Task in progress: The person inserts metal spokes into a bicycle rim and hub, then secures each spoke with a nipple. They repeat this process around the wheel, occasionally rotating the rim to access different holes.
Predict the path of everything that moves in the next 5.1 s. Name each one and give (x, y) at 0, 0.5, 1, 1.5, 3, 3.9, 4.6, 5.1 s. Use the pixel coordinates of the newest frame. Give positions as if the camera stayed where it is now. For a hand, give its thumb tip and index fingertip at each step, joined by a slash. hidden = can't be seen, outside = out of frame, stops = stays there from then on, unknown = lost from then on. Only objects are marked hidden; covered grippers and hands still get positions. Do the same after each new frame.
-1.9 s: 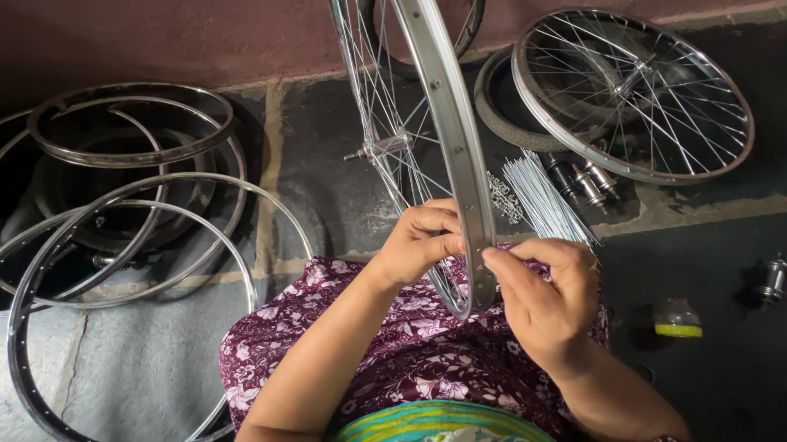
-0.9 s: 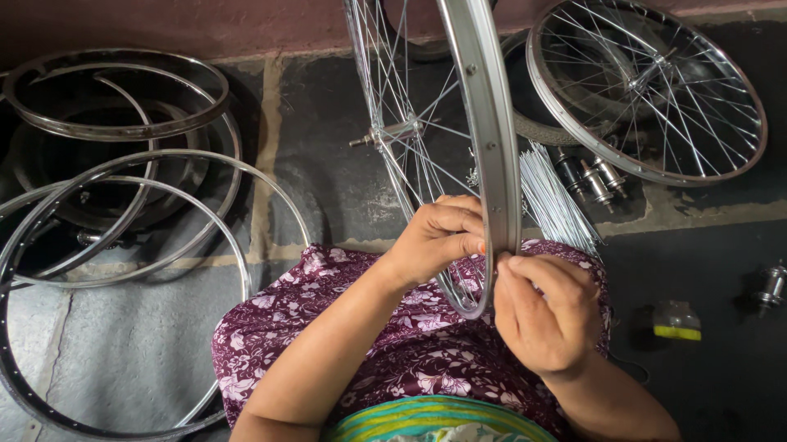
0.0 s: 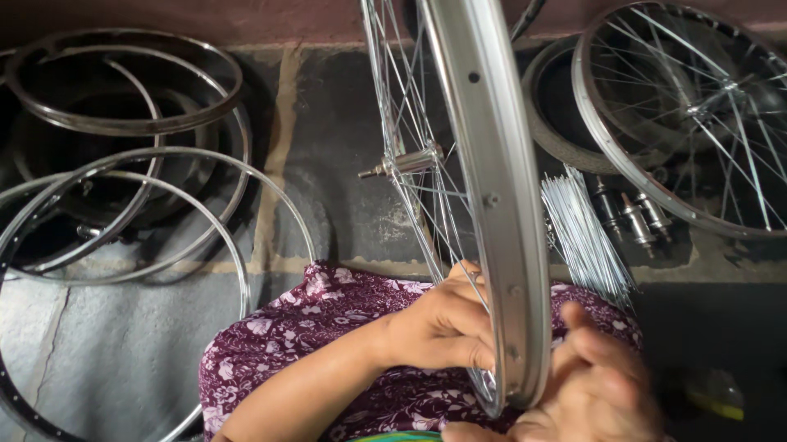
partly laced silver bicycle wheel: (445, 166) (470, 164) (486, 163) (485, 162) (384, 121) (433, 136) (418, 130) (420, 124)
small metal spoke nipple: (512, 354) (529, 351) (536, 343) (537, 343) hidden hidden hidden hidden
left hand: (498, 378)/(508, 364) (508, 344)/(517, 342) (515, 352)/(523, 349) (520, 348)/(531, 345) (307, 282)/(287, 240) (340, 300)/(330, 270) (324, 312)/(303, 296) (372, 326)/(314, 268)
right hand: (518, 433)/(556, 297) (487, 383)/(582, 299) (492, 381)/(608, 330) (496, 370)/(573, 281) (462, 176)/(491, 132) (401, 182)/(374, 162) (416, 153)/(414, 139) (407, 150)/(397, 152)

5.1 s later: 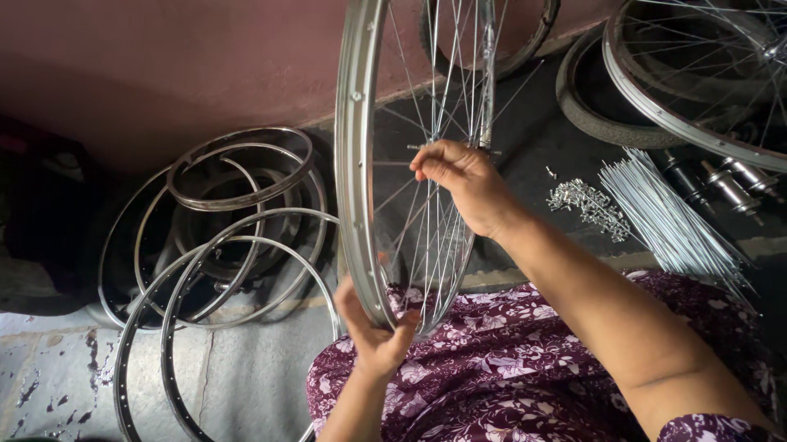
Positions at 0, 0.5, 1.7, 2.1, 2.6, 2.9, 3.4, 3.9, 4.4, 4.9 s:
partly laced silver bicycle wheel: (424, 145) (444, 143) (425, 135) (425, 160) (402, 179) (403, 175) (394, 172) (428, 166) (452, 179) (467, 188)
left hand: (416, 309)/(361, 266) (391, 255)/(386, 187) (399, 264)/(383, 215) (403, 285)/(394, 226) (395, 301)/(395, 245) (393, 303)/(397, 239) (401, 300)/(403, 237) (498, 283)/(482, 261) (567, 322)/(540, 293) (538, 314)/(556, 297)
right hand: (423, 167)/(416, 171) (516, 145)/(514, 124) (560, 186)/(560, 185) (652, 161)/(651, 160) (602, 219)/(619, 208) (606, 214)/(614, 209) (602, 171)/(602, 171) (574, 286)/(576, 280) (546, 394)/(548, 370) (539, 439)/(533, 429)

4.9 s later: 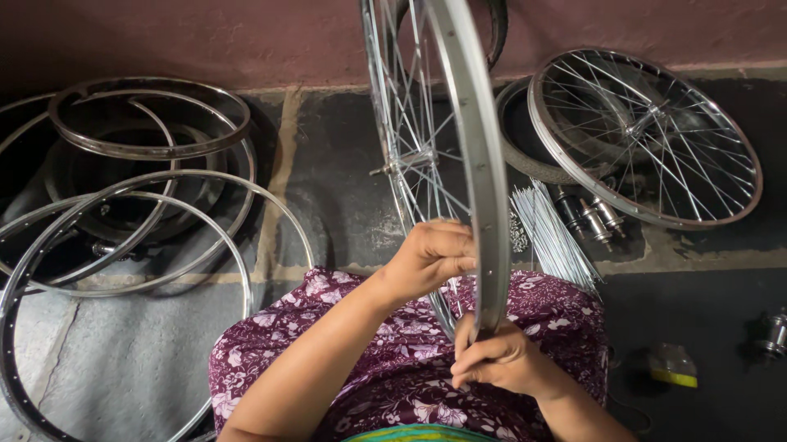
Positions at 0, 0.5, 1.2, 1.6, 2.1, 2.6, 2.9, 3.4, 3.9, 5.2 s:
left hand: (481, 268)/(494, 257) (476, 278)/(487, 271) (477, 273)/(484, 268) (477, 273)/(483, 269) (479, 272)/(484, 268) (478, 272)/(486, 265) (478, 279)/(484, 269) (478, 278)/(484, 272) (475, 283)/(484, 280) (476, 283)/(487, 279)
right hand: (459, 385)/(456, 376) (505, 362)/(509, 355) (498, 284)/(502, 276) (486, 280)/(492, 274) (488, 280)/(494, 274) (489, 283)/(488, 281) (490, 286)/(487, 284) (496, 293)/(496, 290) (487, 298)/(522, 273) (490, 303)/(518, 277)

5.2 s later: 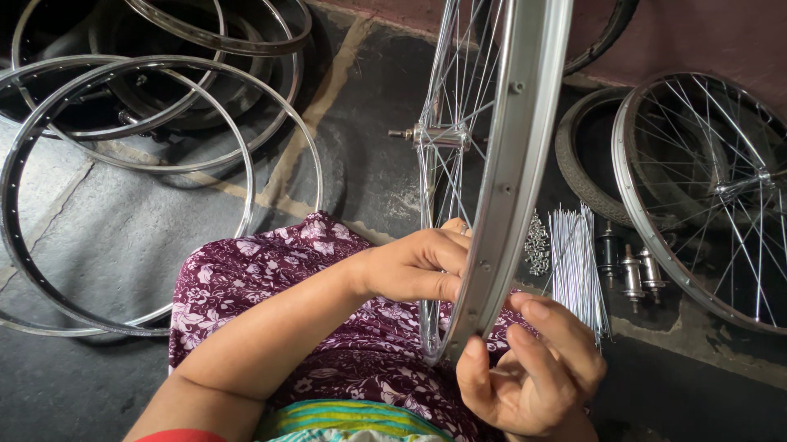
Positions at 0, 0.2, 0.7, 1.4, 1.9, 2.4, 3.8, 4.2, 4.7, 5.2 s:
partly laced silver bicycle wheel: (471, 145) (471, 145) (476, 142) (431, 112) (390, 99) (366, 76) (331, 42) (340, 47) (361, 46) (399, 42)
thin metal spoke: hidden hidden hidden (560, 48) (556, 63) (539, 29) (328, 101) (322, 86) (348, 79) (411, 87)
left hand: (467, 307)/(482, 306) (457, 302)/(483, 292) (455, 306)/(480, 297) (366, 262)/(361, 171) (242, 192)/(244, 133) (217, 180)/(223, 113) (200, 132)/(240, 64) (220, 142)/(257, 84) (242, 157)/(276, 114) (246, 172)/(278, 128)
right hand: (474, 337)/(521, 324) (471, 340)/(518, 328) (453, 353)/(509, 343) (343, 335)/(357, 335) (493, 149)/(509, 134) (475, 75)/(473, 73) (353, 110)/(303, 73) (371, 109)/(326, 62) (378, 91)/(351, 42) (420, 91)/(423, 80)

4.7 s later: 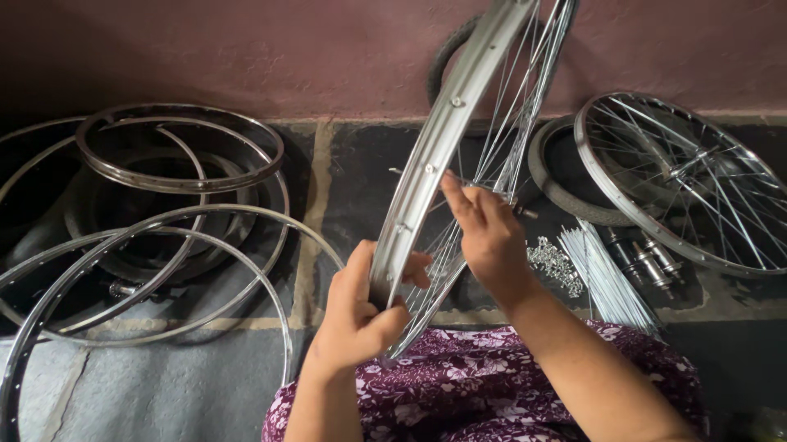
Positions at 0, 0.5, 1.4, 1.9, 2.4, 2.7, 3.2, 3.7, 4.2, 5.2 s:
partly laced silver bicycle wheel: (465, 178) (497, 166) (517, 157) (491, 174) (417, 218) (411, 219) (451, 225) (478, 214) (535, 221) (531, 232)
thin metal spoke: (440, 203) (489, 191) hidden hidden hidden hidden hidden hidden hidden hidden
left hand: (392, 311)/(410, 259) (405, 324)/(428, 273) (438, 321)/(451, 282) (465, 343)/(423, 275) (418, 380)/(400, 274) (422, 378)/(406, 276) (452, 376)/(448, 278) (486, 358)/(487, 279) (543, 385)/(551, 292) (645, 387)/(641, 339)
right hand: (464, 204)/(445, 175) (499, 192)/(500, 183) (530, 152)/(513, 142) (474, 235)/(457, 233) (438, 271)/(419, 265) (434, 284)/(414, 251) (571, 264)/(570, 253) (532, 272)/(528, 272) (538, 261)/(535, 257) outside/(575, 431)

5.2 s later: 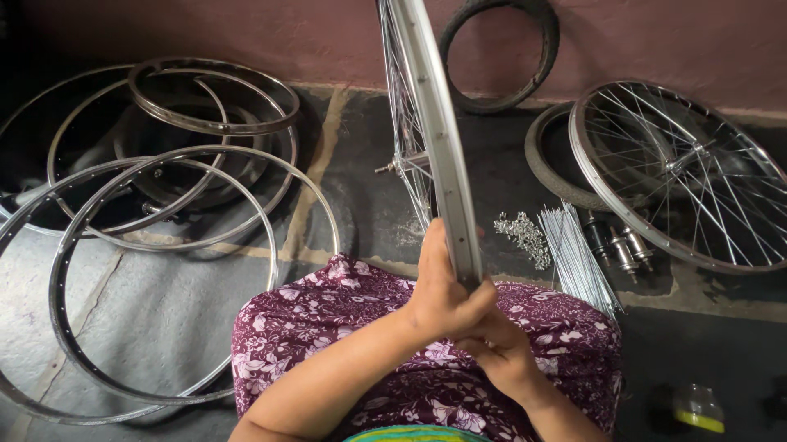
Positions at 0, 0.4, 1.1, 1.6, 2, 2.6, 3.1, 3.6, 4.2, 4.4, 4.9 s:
partly laced silver bicycle wheel: (430, 157) (468, 162) (477, 167) (472, 168) (489, 161) (467, 167) (488, 162) (467, 161) (475, 153) (471, 157) (481, 157)
small metal spoke nipple: hidden hidden hidden (577, 275) (563, 239) (541, 239) (559, 246) hidden hidden hidden hidden
left hand: (483, 276)/(472, 229) (495, 269)/(515, 237) (514, 263)/(518, 262) (520, 241)/(527, 240) (535, 238)/(543, 235) (520, 242)/(528, 240) (536, 249)/(544, 245) (508, 251)/(517, 252) (510, 254)/(520, 250) (507, 253)/(518, 244) (520, 250)/(536, 234)
right hand: (462, 345)/(459, 333) (483, 357)/(478, 351) (497, 367)/(487, 358) (581, 285)/(587, 275) (567, 242)/(574, 236) (539, 246)/(544, 243) (560, 269)/(557, 256) (580, 270)/(601, 243) (488, 292)/(553, 220) (487, 293)/(543, 229) (499, 291)/(552, 231)

